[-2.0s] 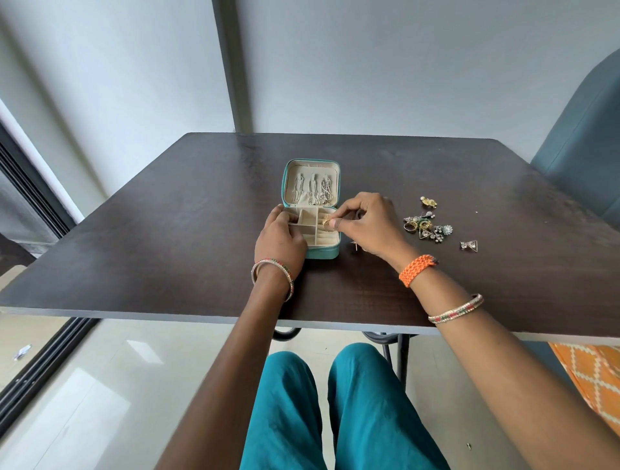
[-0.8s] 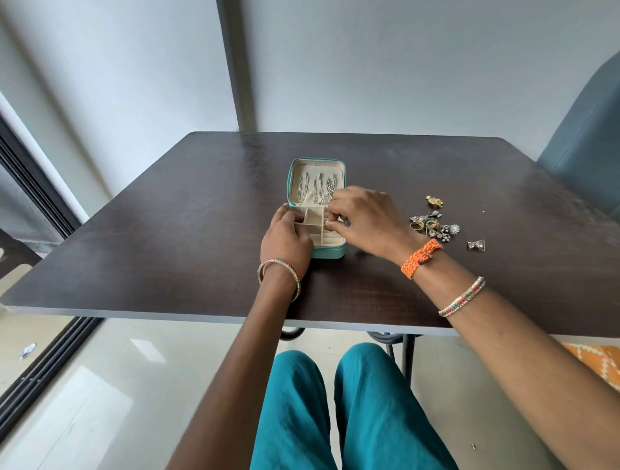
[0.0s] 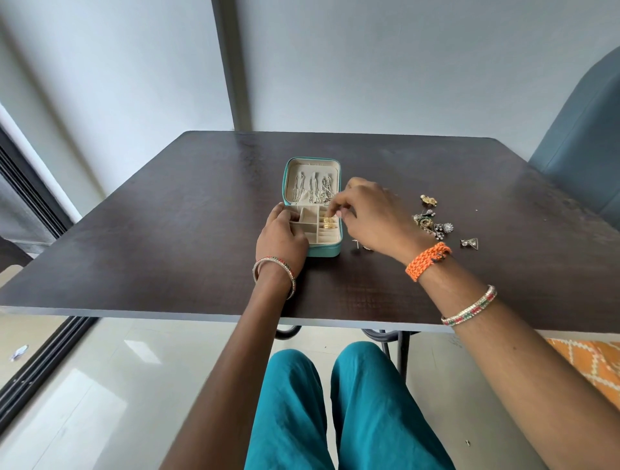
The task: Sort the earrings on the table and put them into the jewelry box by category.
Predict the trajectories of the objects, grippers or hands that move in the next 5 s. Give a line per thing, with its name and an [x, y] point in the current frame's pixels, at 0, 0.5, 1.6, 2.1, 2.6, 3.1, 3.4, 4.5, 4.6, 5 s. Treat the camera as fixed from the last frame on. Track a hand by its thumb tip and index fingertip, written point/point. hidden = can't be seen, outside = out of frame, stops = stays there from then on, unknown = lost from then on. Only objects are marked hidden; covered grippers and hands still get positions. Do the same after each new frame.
small gold stud earring: hidden hidden [392, 203] [341, 208] [331, 226] [328, 227] stops
right hand: [339, 209]/[325, 218] [377, 199]/[356, 198] [392, 203]/[394, 211] [346, 218]/[344, 213] [335, 225]/[335, 227] [336, 224]/[336, 230] [333, 219]/[338, 222] [328, 219]/[335, 216] [325, 224]/[331, 220] [326, 222]/[330, 220]

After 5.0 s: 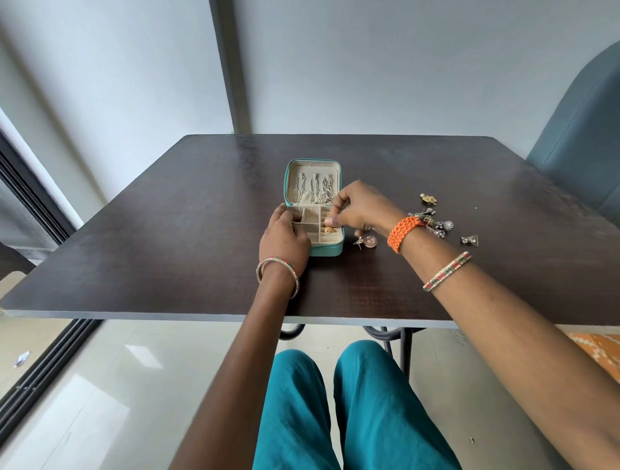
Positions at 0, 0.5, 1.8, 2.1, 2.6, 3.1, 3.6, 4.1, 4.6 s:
teal jewelry box: [314, 208] [314, 208] [314, 209] [314, 209] [324, 204] stops
rose-gold bell earring: [368, 241] [368, 241] [368, 241] [368, 241] [368, 241] [372, 243] [376, 237] [376, 235] [382, 226]
rose-gold bell earring: [370, 221] [370, 221] [370, 221] [370, 221] [370, 221] [375, 223] [387, 222] [392, 221] [394, 223]
left hand: [295, 224]/[301, 217] [294, 224]/[300, 217] [294, 224]/[301, 216] [290, 228]/[298, 217] [315, 210]/[314, 208] [347, 249]/[378, 234] [366, 222]/[372, 226] [372, 214]/[376, 218] [378, 204]/[372, 210]
right hand: [327, 222]/[332, 220] [328, 223]/[329, 221] [333, 207]/[340, 205] [366, 192]/[372, 192] [412, 217]/[402, 212] [385, 221]/[375, 220] [402, 211]/[388, 210] [404, 209]/[393, 211] [381, 226]/[382, 221]

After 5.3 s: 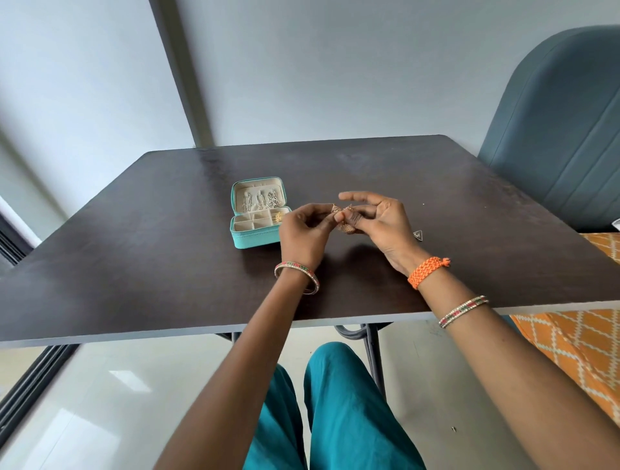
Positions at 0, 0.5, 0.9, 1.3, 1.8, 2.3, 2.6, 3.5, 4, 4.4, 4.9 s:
rose-gold bell earring: [336, 213] [335, 220] [332, 225] [328, 227] [333, 218] [324, 211] [327, 214] hidden hidden hidden hidden
rose-gold bell earring: [347, 219] [343, 225] [344, 223] [339, 228] [341, 212] [338, 210] [337, 215] hidden hidden hidden hidden
gold and green pearl earring: [379, 199] [379, 199] [379, 199] [379, 199] hidden hidden hidden [378, 201] [374, 197] [361, 204] [359, 216]
left hand: [340, 213]/[336, 209] [337, 214]/[335, 217] [329, 211]/[334, 220] [324, 216]/[329, 223] [328, 204]/[328, 213] [322, 200]/[321, 208] [321, 202]/[318, 208] [365, 195]/[374, 194] [379, 184]/[379, 187] [361, 194]/[360, 199] [365, 204]/[364, 206]
right hand: [341, 213]/[339, 200] [342, 219]/[334, 203] [342, 214]/[338, 205] [341, 226]/[333, 211] [340, 214]/[338, 206] [338, 205]/[335, 202] [338, 208]/[333, 207] [378, 201]/[380, 197] [376, 191]/[378, 190] [376, 202]/[367, 196] [378, 211]/[379, 216]

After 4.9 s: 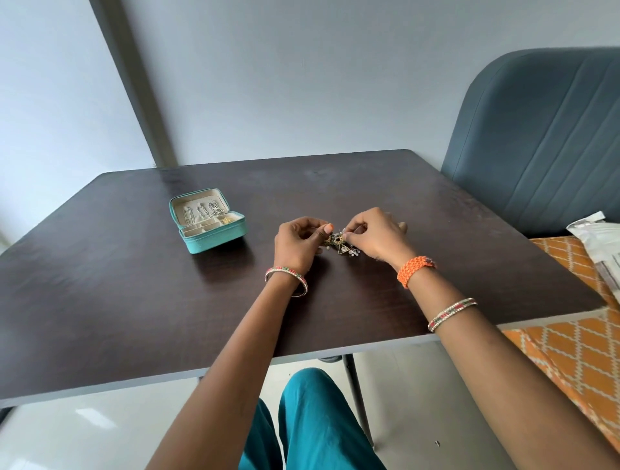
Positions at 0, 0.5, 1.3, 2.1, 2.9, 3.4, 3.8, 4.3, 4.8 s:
gold and green pearl earring: [325, 237] [318, 238] [309, 238] [273, 293] stops
gold and green pearl earring: [340, 240] [333, 246] [318, 239] [286, 285] [280, 294] stops
long silver dangling earring: [335, 235] [335, 235] [335, 235] [335, 235] [335, 235] [331, 238] [331, 238] [379, 211] [386, 221]
left hand: [329, 225]/[328, 228] [330, 231]/[330, 233] [308, 226]/[303, 229] [276, 278]/[280, 279] [287, 242]/[286, 246] [321, 223]/[321, 225] [317, 217]/[330, 222] [359, 228]/[364, 226] [355, 236]/[365, 235]
right hand: [344, 231]/[345, 236] [336, 225]/[332, 231] [323, 237]/[324, 241] [288, 278]/[286, 272] [350, 227]/[343, 227] [335, 235]/[336, 233] [338, 233]/[339, 229] [376, 204]/[377, 203] [389, 212]/[388, 209]

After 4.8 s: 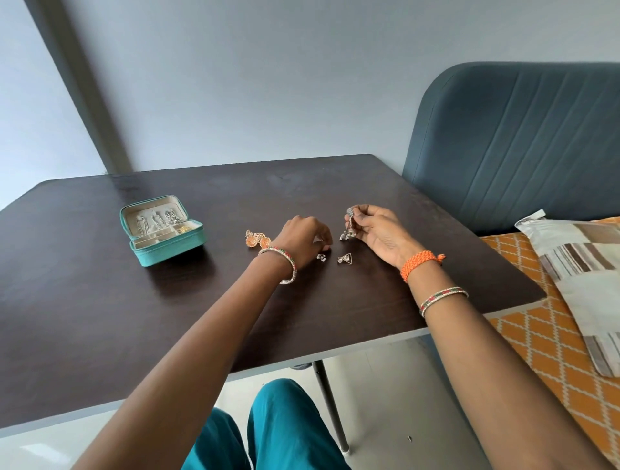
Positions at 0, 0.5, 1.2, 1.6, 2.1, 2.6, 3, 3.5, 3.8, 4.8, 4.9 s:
long silver dangling earring: [349, 225] [352, 220] [347, 222] [332, 264] [335, 292] [331, 313] [320, 314] [318, 301] [315, 297] stops
long silver dangling earring: [323, 253] [325, 243] [312, 236] [310, 293] [303, 312] [307, 322] [302, 314] [301, 305] stops
small silver triangular earring: [345, 259] [345, 259] [345, 259] [345, 259] [345, 259] [345, 259] [345, 259] [345, 259] [345, 259] [332, 244] [326, 240]
small silver triangular earring: [304, 255] [304, 255] [304, 255] [304, 255] [304, 255] [304, 255] [304, 255] [304, 255] [304, 255] [318, 246] [318, 241]
left hand: [319, 241]/[329, 239] [322, 221]/[326, 225] [313, 202]/[318, 205] [308, 259]/[311, 262] [305, 275]/[307, 278] [305, 290]/[309, 294] [304, 280]/[306, 281] [290, 276]/[296, 276] [291, 259]/[294, 261] [319, 237]/[313, 238] [320, 233]/[314, 233]
right hand: [351, 216]/[350, 213] [354, 206]/[353, 203] [337, 200]/[337, 201] [325, 243]/[323, 231] [331, 266]/[327, 262] [325, 287]/[321, 286] [312, 287]/[311, 284] [309, 277]/[309, 278] [339, 248]/[334, 247] [332, 245]/[325, 239] [330, 239]/[322, 234]

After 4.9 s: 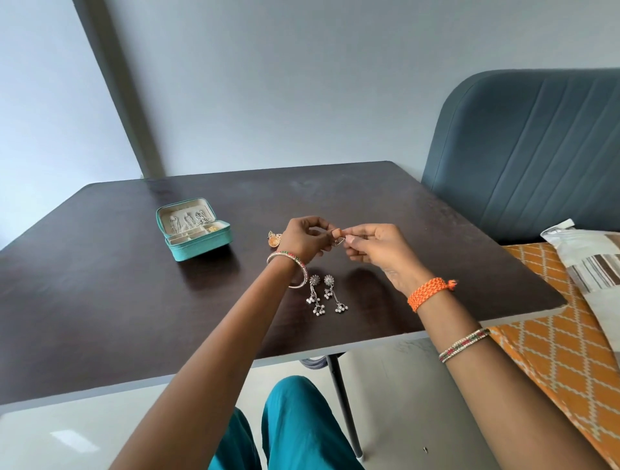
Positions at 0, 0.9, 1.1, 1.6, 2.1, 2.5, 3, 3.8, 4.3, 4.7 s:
teal jewelry box: [193, 231] [193, 231] [193, 231] [178, 219] [173, 231] [167, 270] stops
gold and green pearl earring: [260, 297] [260, 297] [260, 297] [260, 297] [260, 297] [260, 297] [260, 297] [261, 277] [252, 285] [254, 289]
small silver triangular earring: [344, 241] [348, 255] stops
small silver triangular earring: [336, 242] [340, 255] [339, 255] [339, 255] [339, 255] [339, 255] [339, 255] [339, 255] [339, 255] hidden
left hand: [338, 234]/[333, 234] [332, 251]/[335, 247] [320, 234]/[323, 230] [192, 246]/[190, 231] [163, 268]/[173, 258] [175, 305]/[177, 307] [209, 262]/[206, 276] [253, 281]/[248, 283] [245, 276]/[246, 278] [245, 282]/[234, 275]
right hand: [348, 241]/[341, 236] [341, 246]/[339, 246] [345, 233]/[340, 232] [229, 245]/[214, 221] [201, 258]/[196, 254] [212, 288]/[193, 289] [276, 267]/[272, 269] [265, 272]/[257, 265] [252, 272]/[247, 267] [254, 281]/[247, 274]

